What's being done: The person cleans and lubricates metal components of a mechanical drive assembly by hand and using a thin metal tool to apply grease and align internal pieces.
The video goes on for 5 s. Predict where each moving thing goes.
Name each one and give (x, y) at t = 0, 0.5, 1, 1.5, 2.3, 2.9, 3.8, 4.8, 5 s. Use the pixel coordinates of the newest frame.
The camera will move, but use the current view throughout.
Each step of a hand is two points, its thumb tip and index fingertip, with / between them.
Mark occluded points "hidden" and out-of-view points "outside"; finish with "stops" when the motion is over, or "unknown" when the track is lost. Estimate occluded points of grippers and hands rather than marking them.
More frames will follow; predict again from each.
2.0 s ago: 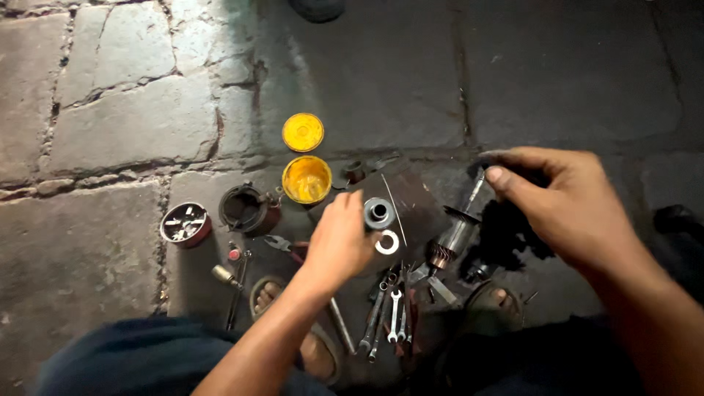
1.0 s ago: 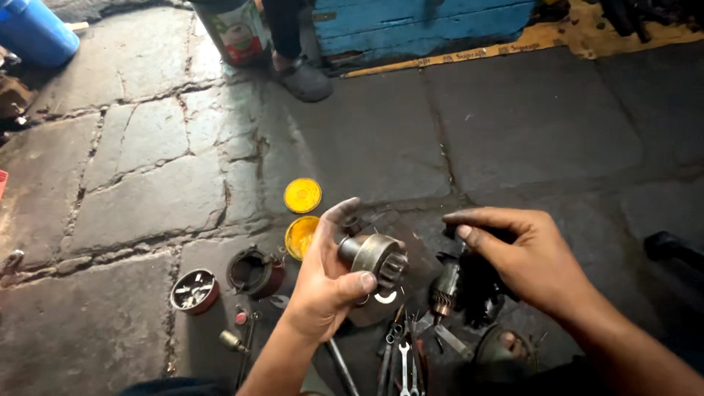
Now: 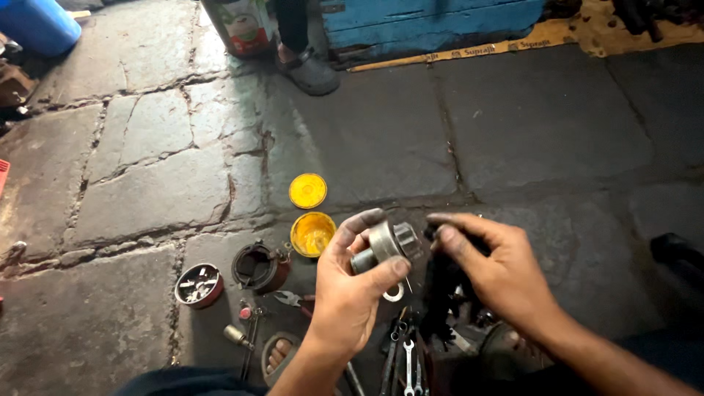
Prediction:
metal starter drive pinion gear: (385, 244) (368, 227) (373, 218) (462, 217) (420, 204) (444, 238) (427, 237) (436, 221) (447, 221)
black rag: (445, 288) (417, 258) (415, 273) (415, 273) (415, 273) hidden hidden hidden hidden
left hand: (401, 264)/(381, 214) (335, 209)/(370, 214) (331, 210)/(386, 207) (444, 232)/(448, 215) (438, 234)/(413, 184) (457, 273)/(442, 199) (411, 203)/(418, 205) (482, 266)/(443, 190) (493, 266)/(449, 193)
right hand: (443, 235)/(428, 220) (422, 221)/(420, 204) (410, 250)/(416, 184) (569, 203)/(443, 185) (523, 184)/(462, 141) (476, 191)/(445, 206) (453, 200)/(449, 220) (447, 203)/(423, 213) (464, 207)/(449, 193)

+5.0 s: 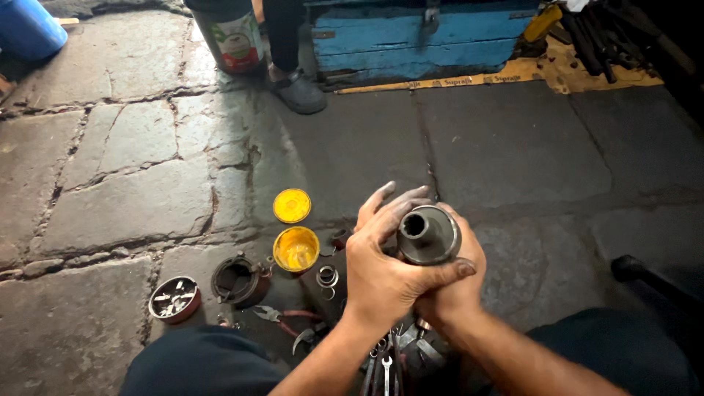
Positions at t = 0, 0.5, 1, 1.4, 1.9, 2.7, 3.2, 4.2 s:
metal starter drive pinion gear: (428, 234) (431, 255) (443, 268) (435, 288) (432, 231) (422, 208) (411, 241) (430, 278)
left hand: (469, 275)/(430, 207) (452, 299)/(438, 223) (483, 309)/(450, 234) (445, 337)/(452, 252) (480, 276)/(449, 190) (451, 262)/(449, 202) (433, 292)/(451, 232) (455, 331)/(449, 263)
right hand: (444, 222)/(430, 209) (427, 221)/(405, 246) (457, 236)/(433, 228) (419, 261)/(394, 244) (425, 214)/(426, 196) (477, 220)/(435, 214) (428, 280)/(397, 266) (427, 325)/(405, 271)

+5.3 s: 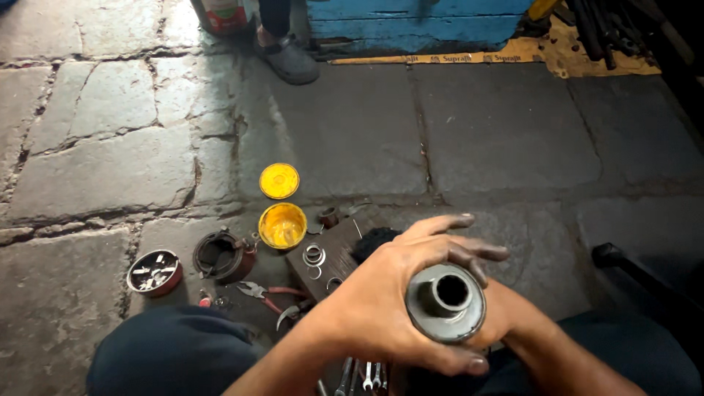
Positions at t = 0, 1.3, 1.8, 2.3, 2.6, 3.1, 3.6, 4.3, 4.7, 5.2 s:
metal starter drive pinion gear: (445, 301) (444, 291) (437, 265) (433, 256) (419, 246) (415, 277) (402, 248) (433, 246) (426, 234) (435, 243)
left hand: (469, 369)/(469, 280) (475, 348)/(466, 269) (461, 298)/(453, 229) (451, 281)/(445, 223) (451, 280)/(430, 216) (445, 330)/(456, 277) (441, 279)/(433, 237) (424, 291)/(426, 194) (418, 272)/(396, 195) (420, 279)/(400, 202)
right hand: (440, 339)/(407, 271) (414, 301)/(409, 257) (406, 259)/(411, 237) (402, 253)/(405, 235) (390, 258)/(394, 232) (412, 330)/(377, 304) (385, 274)/(386, 252) (438, 305)/(410, 285) (417, 289)/(395, 262) (437, 297)/(418, 282)

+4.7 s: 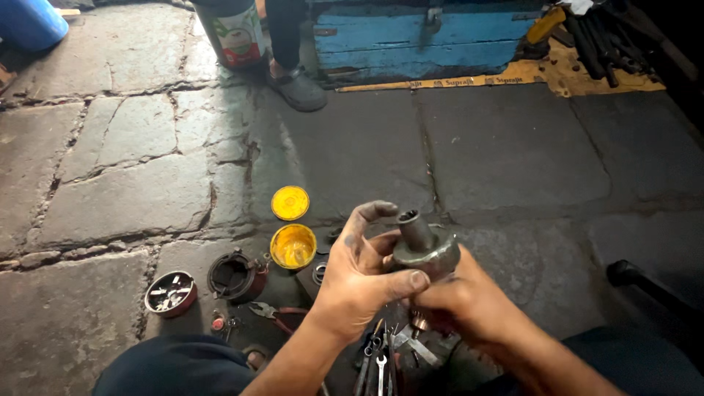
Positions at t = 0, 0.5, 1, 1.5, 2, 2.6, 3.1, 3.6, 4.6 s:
metal starter drive pinion gear: (426, 247) (434, 255) (433, 250) (422, 238) (413, 227) stops
left hand: (418, 283)/(396, 210) (418, 288)/(400, 217) (422, 281)/(398, 217) (421, 276)/(389, 212) (413, 255)/(383, 207) (412, 252)/(383, 202) (413, 249)/(382, 203) (411, 247)/(383, 205) (406, 251)/(413, 214)
right hand: (420, 301)/(397, 275) (439, 308)/(420, 294) (444, 306)/(404, 281) (413, 287)/(401, 262) (408, 269)/(406, 261) (405, 258)/(405, 247) (408, 262)/(409, 255) (415, 250)/(413, 236) (412, 264)/(404, 266)

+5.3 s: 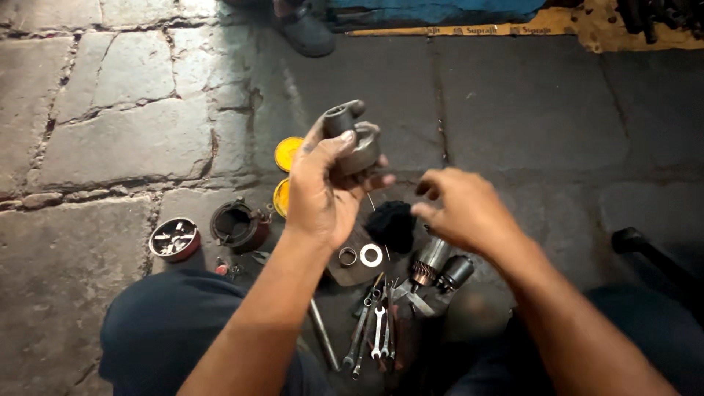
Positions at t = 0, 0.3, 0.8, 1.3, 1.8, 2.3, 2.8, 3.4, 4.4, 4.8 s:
metal starter drive pinion gear: (352, 144) (345, 163) (304, 174) (319, 187) (334, 192) (334, 192) (334, 191) (341, 198) (354, 202) (340, 190)
black rag: (391, 224) (376, 224) (404, 223) (434, 259) (431, 251) (428, 286) (406, 282) (407, 289) (384, 299) (384, 299)
left hand: (340, 133)/(356, 108) (299, 118)/(352, 117) (238, 124)/(317, 135) (264, 136)/(333, 150) (286, 139)/(347, 155) (288, 142)/(346, 155) (285, 141)/(344, 158) (283, 145)/(363, 152) (295, 154)/(377, 154) (283, 177)/(351, 145)
right hand: (416, 211)/(423, 187) (391, 239)/(382, 204) (440, 221)/(434, 205) (461, 265)/(445, 250) (451, 258)/(449, 230) (446, 297)/(447, 282) (417, 298)/(414, 274) (421, 295)/(413, 282) (367, 222)/(389, 223) (381, 231)/(394, 229)

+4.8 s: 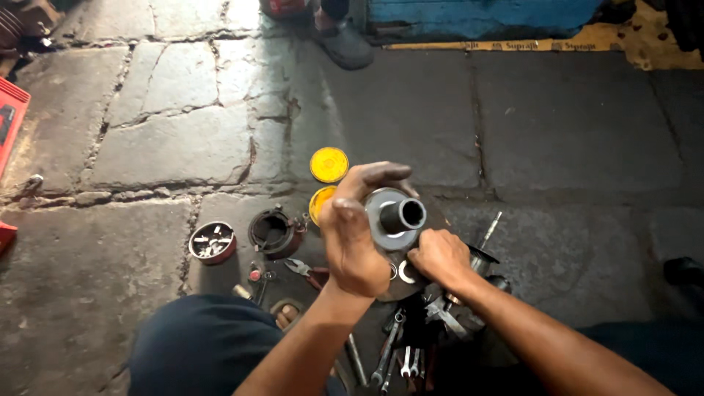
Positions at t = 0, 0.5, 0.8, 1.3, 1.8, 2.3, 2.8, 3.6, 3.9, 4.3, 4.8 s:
metal starter drive pinion gear: (393, 218) (377, 217) (383, 219) (386, 216) (430, 205) (436, 205) (426, 212) (418, 222) (420, 227) (416, 225) (443, 231)
thin metal rod: hidden (413, 234) (424, 228) (434, 161) hidden hidden hidden hidden hidden hidden hidden
left hand: (341, 204)/(402, 171) (340, 222)/(379, 163) (357, 242)/(381, 163) (322, 215)/(384, 158) (397, 197)/(424, 151) (404, 186)/(418, 151) (361, 184)/(412, 159) (333, 165)/(412, 143) (331, 163)/(430, 143) (328, 159)/(428, 139) (377, 165)/(445, 163)
right hand: (414, 251)/(427, 250) (426, 252)/(433, 248) (420, 251)/(429, 246) (444, 203)/(443, 186) (517, 230)/(518, 211) (485, 244)/(474, 226) (487, 267)/(475, 243) (475, 245)/(468, 218) (474, 245)/(472, 218) (510, 253)/(517, 225) (462, 305)/(479, 294)

